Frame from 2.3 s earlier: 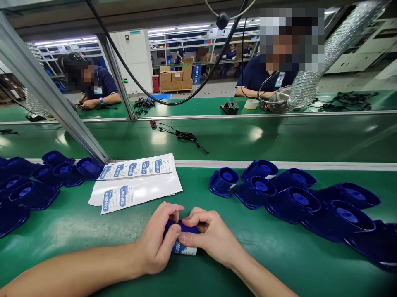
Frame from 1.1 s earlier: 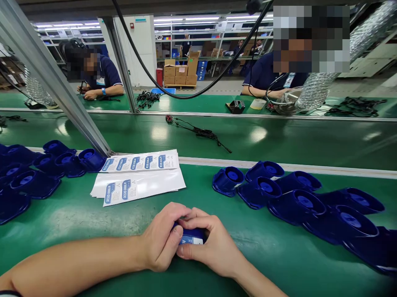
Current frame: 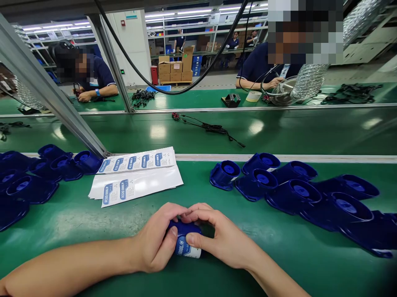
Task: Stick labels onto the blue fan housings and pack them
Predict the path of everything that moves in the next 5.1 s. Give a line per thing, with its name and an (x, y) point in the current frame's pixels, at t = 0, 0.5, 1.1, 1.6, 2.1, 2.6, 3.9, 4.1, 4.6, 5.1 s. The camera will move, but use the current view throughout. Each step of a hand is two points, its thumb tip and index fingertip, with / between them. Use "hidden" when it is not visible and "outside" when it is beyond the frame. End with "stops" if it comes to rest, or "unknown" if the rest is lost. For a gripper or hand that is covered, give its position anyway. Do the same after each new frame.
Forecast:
blue fan housing: (186, 239) (185, 246) (189, 210) (184, 218) (181, 217) (182, 215) (181, 211) (181, 209) (182, 211) (185, 205)
left hand: (175, 232)/(189, 212) (174, 239)/(189, 222) (167, 214)/(175, 184) (173, 216)/(181, 197) (180, 217)/(179, 204) (186, 230)/(182, 202) (178, 228)/(171, 181) (170, 208)/(176, 185) (179, 218)/(180, 190) (188, 233)/(175, 182)
right hand: (186, 238)/(182, 224) (203, 242)/(191, 211) (204, 224)/(187, 192) (196, 222)/(189, 189) (187, 221)/(189, 190) (189, 219)/(190, 190) (189, 212)/(191, 184) (188, 212)/(192, 184) (184, 215)/(191, 187) (194, 211)/(199, 186)

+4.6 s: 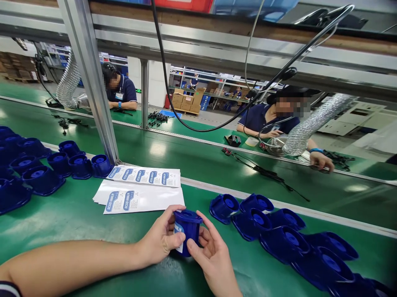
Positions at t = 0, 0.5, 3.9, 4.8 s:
blue fan housing: (186, 233) (188, 228) (243, 231) (243, 231)
blue fan housing: (101, 165) (101, 165) (182, 206) (196, 244)
blue and white label: (131, 200) (131, 200) (217, 209) (230, 198)
left hand: (187, 239)/(185, 212) (191, 257)/(181, 203) (168, 218)/(188, 213) (166, 290)/(186, 220)
right hand: (190, 237)/(196, 212) (198, 236)/(201, 212) (219, 231)/(203, 205) (216, 247)/(217, 208)

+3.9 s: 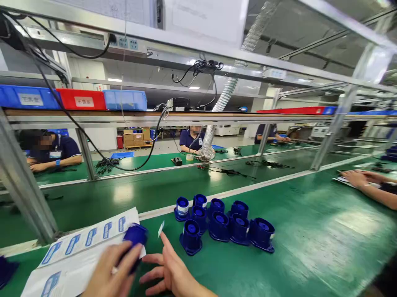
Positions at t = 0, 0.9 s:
blue fan housing: (133, 244) (143, 269)
blue and white label: (161, 229) (163, 214)
left hand: (124, 266)/(135, 246) outside/(143, 257)
right hand: (166, 247)/(161, 233) (166, 264)/(167, 228)

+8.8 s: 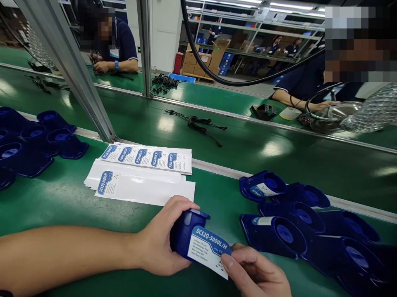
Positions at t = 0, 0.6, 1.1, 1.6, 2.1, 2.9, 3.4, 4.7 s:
blue fan housing: (188, 233) (189, 235) (198, 245) (203, 256) (205, 261) (212, 235) (200, 236) (202, 249)
blue and white label: hidden hidden (212, 257) (213, 265) (215, 275) (223, 237) (206, 239) (207, 252)
left hand: (192, 257)/(203, 211) (191, 255)/(202, 211) (194, 259)/(210, 225) (197, 266)/(216, 241) (198, 275)/(217, 251) (201, 272)/(200, 218) (193, 252)/(203, 216) (203, 263)/(204, 238)

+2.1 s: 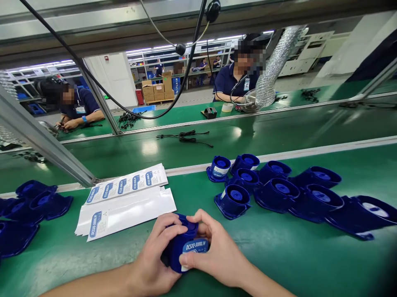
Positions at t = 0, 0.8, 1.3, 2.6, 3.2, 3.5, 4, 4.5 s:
blue fan housing: (186, 244) (188, 223) (182, 229) (183, 237) (182, 237) (183, 239) (183, 248) (182, 245)
blue and white label: (195, 251) (196, 220) (186, 229) (188, 237) (187, 237) (188, 240) (188, 255) (187, 249)
left hand: (187, 260)/(187, 229) (185, 254)/(173, 213) (179, 243)/(177, 211) (186, 247)/(179, 227) (188, 247)/(177, 230) (188, 248)/(178, 231) (183, 242)/(177, 221) (180, 233)/(177, 226)
right hand: (183, 264)/(189, 227) (185, 248)/(191, 196) (184, 251)/(184, 211) (189, 252)/(183, 216) (189, 251)/(183, 218) (189, 252)/(181, 220) (187, 245)/(183, 234) (179, 268)/(180, 236)

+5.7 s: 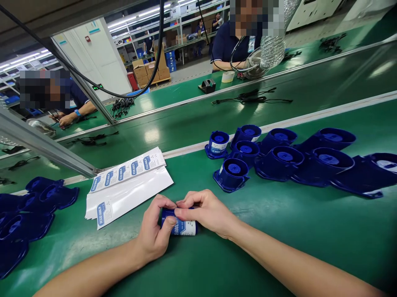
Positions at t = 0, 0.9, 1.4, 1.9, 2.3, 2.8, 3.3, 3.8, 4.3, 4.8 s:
blue fan housing: (180, 222) (180, 221) (180, 224) (176, 229) (179, 217) (177, 215) (177, 210) (174, 213) (175, 216) (179, 215)
blue and white label: (184, 227) (182, 225) (184, 233) (178, 236) (180, 222) (173, 222) (171, 217) (170, 221) (168, 220) (176, 221)
left hand: (172, 217)/(174, 210) (165, 223)/(174, 200) (173, 222)/(176, 201) (167, 225)/(174, 200) (152, 201)/(165, 184) (161, 210)/(167, 189) (176, 232)/(168, 187) (165, 210)/(175, 188) (169, 220)/(180, 194) (183, 261)/(177, 188)
right hand: (172, 214)/(180, 213) (171, 235)/(177, 222) (174, 220)/(179, 214) (190, 206)/(182, 202) (188, 212)/(173, 189) (180, 222)/(179, 195) (181, 215)/(183, 190) (175, 216)/(178, 195) (174, 219)/(178, 198) (184, 216)/(176, 190)

